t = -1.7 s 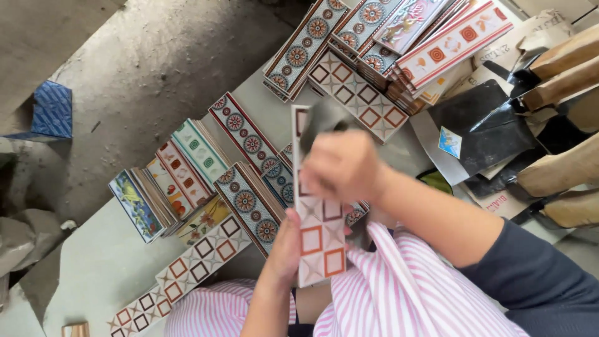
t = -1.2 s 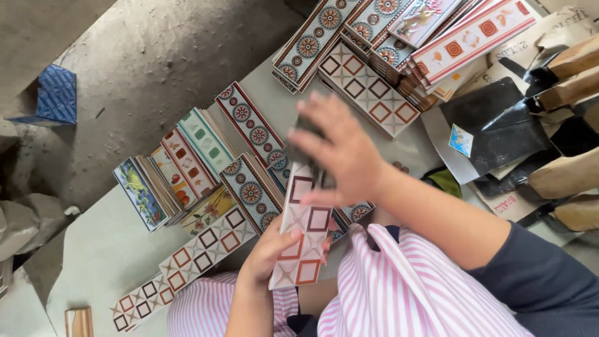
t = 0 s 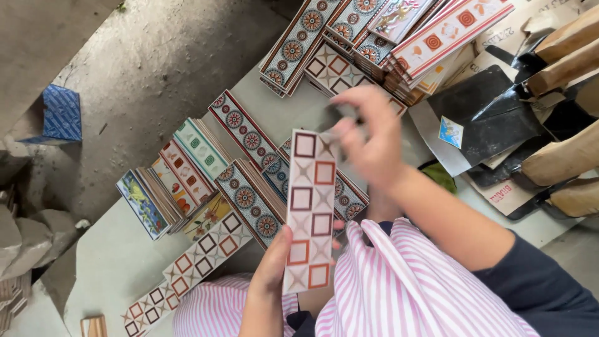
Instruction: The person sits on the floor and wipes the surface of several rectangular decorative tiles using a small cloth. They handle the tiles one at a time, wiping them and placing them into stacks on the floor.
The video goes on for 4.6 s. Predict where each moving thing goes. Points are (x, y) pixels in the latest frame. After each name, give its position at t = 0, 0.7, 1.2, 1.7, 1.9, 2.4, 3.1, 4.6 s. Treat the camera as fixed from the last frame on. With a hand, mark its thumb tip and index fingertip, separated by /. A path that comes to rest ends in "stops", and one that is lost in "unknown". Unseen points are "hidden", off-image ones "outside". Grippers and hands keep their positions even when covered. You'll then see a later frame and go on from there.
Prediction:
tile with square pattern: (311, 212) (255, 171) (257, 181) (303, 203) (314, 216) (264, 247) (198, 273) (192, 267)
small grey cloth: (343, 120) (299, 177) (275, 209) (298, 165) (317, 153) (328, 173) (323, 210) (330, 210)
left hand: (290, 231)/(328, 213) (236, 187)/(269, 168) (243, 213)/(277, 183) (292, 226)/(317, 211) (308, 238)/(327, 222) (247, 259)/(282, 240) (208, 272)/(209, 255) (231, 269)/(200, 227)
right hand: (334, 126)/(328, 108) (285, 242)/(254, 212) (286, 243)/(258, 229) (286, 188)/(290, 128) (304, 160)/(315, 143) (310, 169)/(325, 177) (303, 210)/(307, 207) (309, 210)/(316, 204)

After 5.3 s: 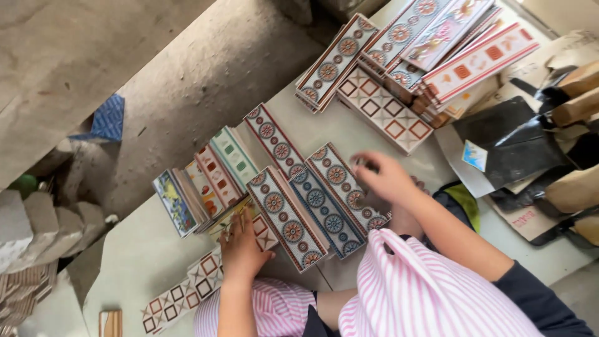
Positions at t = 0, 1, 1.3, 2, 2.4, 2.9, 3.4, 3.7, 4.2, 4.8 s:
small grey cloth: (372, 178) (409, 230) (391, 217) (350, 185) (368, 153) (362, 164) (347, 191) (334, 212) (349, 202) (342, 205)
red-bordered tile with spirals: (480, 64) (360, 167) (311, 202) (351, 190) (362, 203) (362, 212) (352, 214) (347, 212) (336, 204) (340, 205)
left hand: (274, 251)/(246, 209) (329, 190)/(357, 182) (297, 191)/(330, 180) (323, 211)/(356, 175) (353, 231)/(370, 191) (323, 218)/(365, 189) (299, 216)/(358, 196) (298, 214)/(347, 198) (287, 211)/(331, 187) (283, 212)/(334, 191)
right hand: (357, 169)/(354, 157) (382, 206)/(371, 200) (360, 227)/(350, 217) (337, 205)/(324, 159) (356, 165)/(373, 133) (357, 189)/(362, 170) (342, 206)/(355, 199) (335, 224)/(348, 221) (327, 249)/(343, 243) (324, 252)/(341, 244)

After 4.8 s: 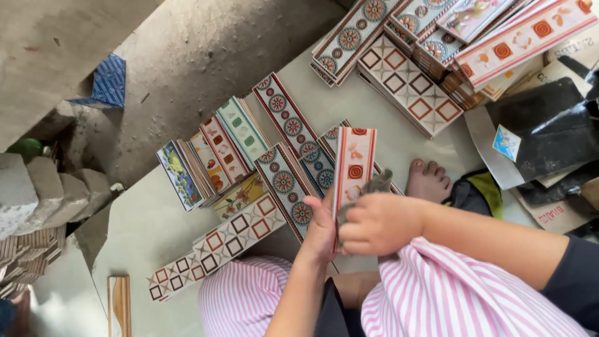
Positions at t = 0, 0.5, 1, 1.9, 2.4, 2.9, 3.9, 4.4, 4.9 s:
small grey cloth: (365, 195) (335, 172) (278, 168) (321, 187) (303, 220) (339, 212) (360, 213) (370, 211) (397, 154)
red-bordered tile with spirals: (353, 189) (338, 192) (294, 204) (335, 204) (266, 180) (204, 164) (216, 155) stops
left hand: (298, 198)/(354, 177) (288, 203)/(344, 181) (265, 214)/(317, 197) (304, 211)/(361, 209) (253, 185)/(263, 170) (205, 177)/(191, 161) (236, 185)/(206, 155) (228, 186)/(204, 153) (252, 172)/(213, 149)
right hand: (343, 246)/(361, 237) (338, 182)/(346, 181) (290, 182)/(288, 174) (330, 185)/(326, 180) (309, 219)/(301, 213) (329, 217)/(333, 204) (350, 218)/(355, 203) (359, 216)/(366, 200) (393, 161)/(387, 129)

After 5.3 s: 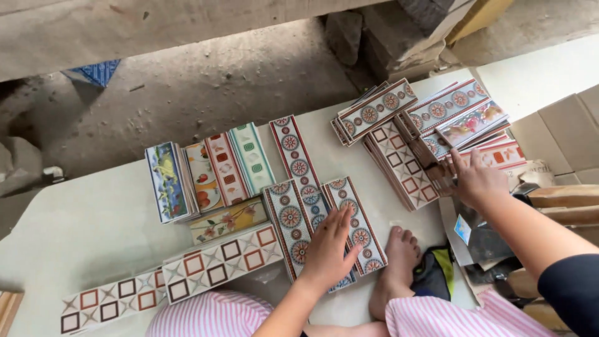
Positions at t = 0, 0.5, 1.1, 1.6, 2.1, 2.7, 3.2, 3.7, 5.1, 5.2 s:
small grey cloth: (446, 180) (463, 184) (408, 195) (346, 208) (346, 213) (357, 272) (382, 202) (426, 146) (342, 243) (348, 245)
red-bordered tile with spirals: (490, 159) (486, 160) (352, 232) (345, 245) (343, 243) (330, 234) (332, 234) (334, 233) (351, 252) (355, 259)
left hand: (361, 247)/(350, 207) (367, 251)/(357, 215) (327, 224)/(373, 230) (323, 231)/(360, 234) (321, 229)/(359, 228) (302, 223)/(349, 213) (304, 226)/(349, 219) (313, 223)/(347, 214) (335, 249)/(372, 248) (333, 244)/(369, 245)
right hand: (458, 183)/(452, 151) (466, 170)/(464, 152) (369, 273)/(338, 271) (342, 226)/(346, 197) (354, 216)/(349, 208) (360, 286)/(348, 265) (411, 203)/(396, 200) (509, 119)/(492, 113) (315, 226)/(325, 172) (323, 214)/(334, 186)

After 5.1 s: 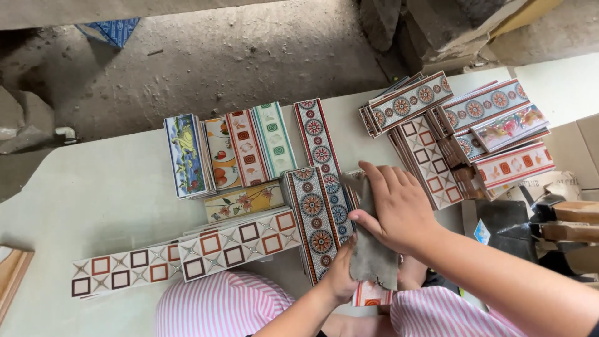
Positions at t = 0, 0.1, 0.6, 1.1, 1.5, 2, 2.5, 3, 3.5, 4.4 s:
small grey cloth: (374, 239) (379, 241) (390, 222) (403, 168) (368, 186) (348, 219) (342, 215) (347, 204) (354, 203) (415, 255)
red-bordered tile with spirals: (376, 248) (378, 255) (379, 254) (366, 232) (359, 226) (329, 209) (324, 199) (330, 206) (365, 237) (393, 262)
left hand: (368, 245)/(404, 248) (364, 238)/(400, 243) (365, 238)/(402, 271) (343, 226)/(390, 225) (333, 214)/(371, 209) (310, 202)/(355, 213) (288, 200)/(338, 198) (295, 208)/(340, 203) (332, 225)/(384, 235) (363, 251)/(401, 225)
right hand: (348, 218)/(363, 162) (356, 206)/(369, 178) (371, 175)/(401, 192) (410, 156)/(420, 150) (368, 224)/(356, 189) (340, 282)/(317, 256) (327, 294)/(310, 247) (322, 265)/(308, 222) (342, 216)/(344, 171) (414, 281)/(403, 244)

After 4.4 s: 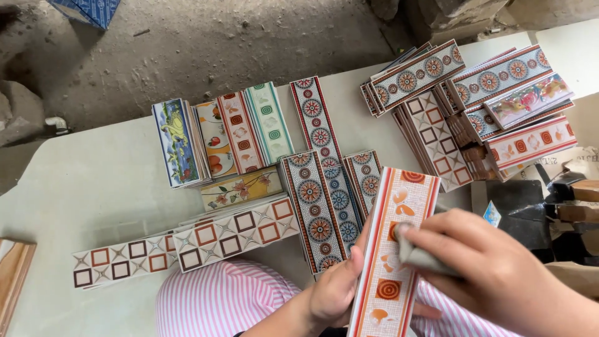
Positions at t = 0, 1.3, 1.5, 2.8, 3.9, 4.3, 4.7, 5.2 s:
small grey cloth: (418, 251) (364, 229) (352, 255) (351, 279) (345, 286) (349, 267) (372, 219) (357, 262)
red-bordered tile with spirals: (393, 260) (361, 222) (355, 216) (345, 211) (330, 200) (324, 194) (331, 199) (331, 199)
left hand: (360, 251)/(404, 218) (335, 209)/(378, 210) (329, 203)/(371, 206) (323, 202)/(353, 192) (305, 195)/(344, 177) (298, 187)/(344, 170) (304, 189)/(359, 178) (305, 190)/(355, 178)
right hand: (417, 279)/(405, 240) (357, 246)/(351, 236) (354, 268)/(343, 257) (355, 287)/(338, 285) (365, 294)/(343, 295) (353, 275)/(330, 264) (362, 225)/(355, 203) (372, 276)/(348, 259)

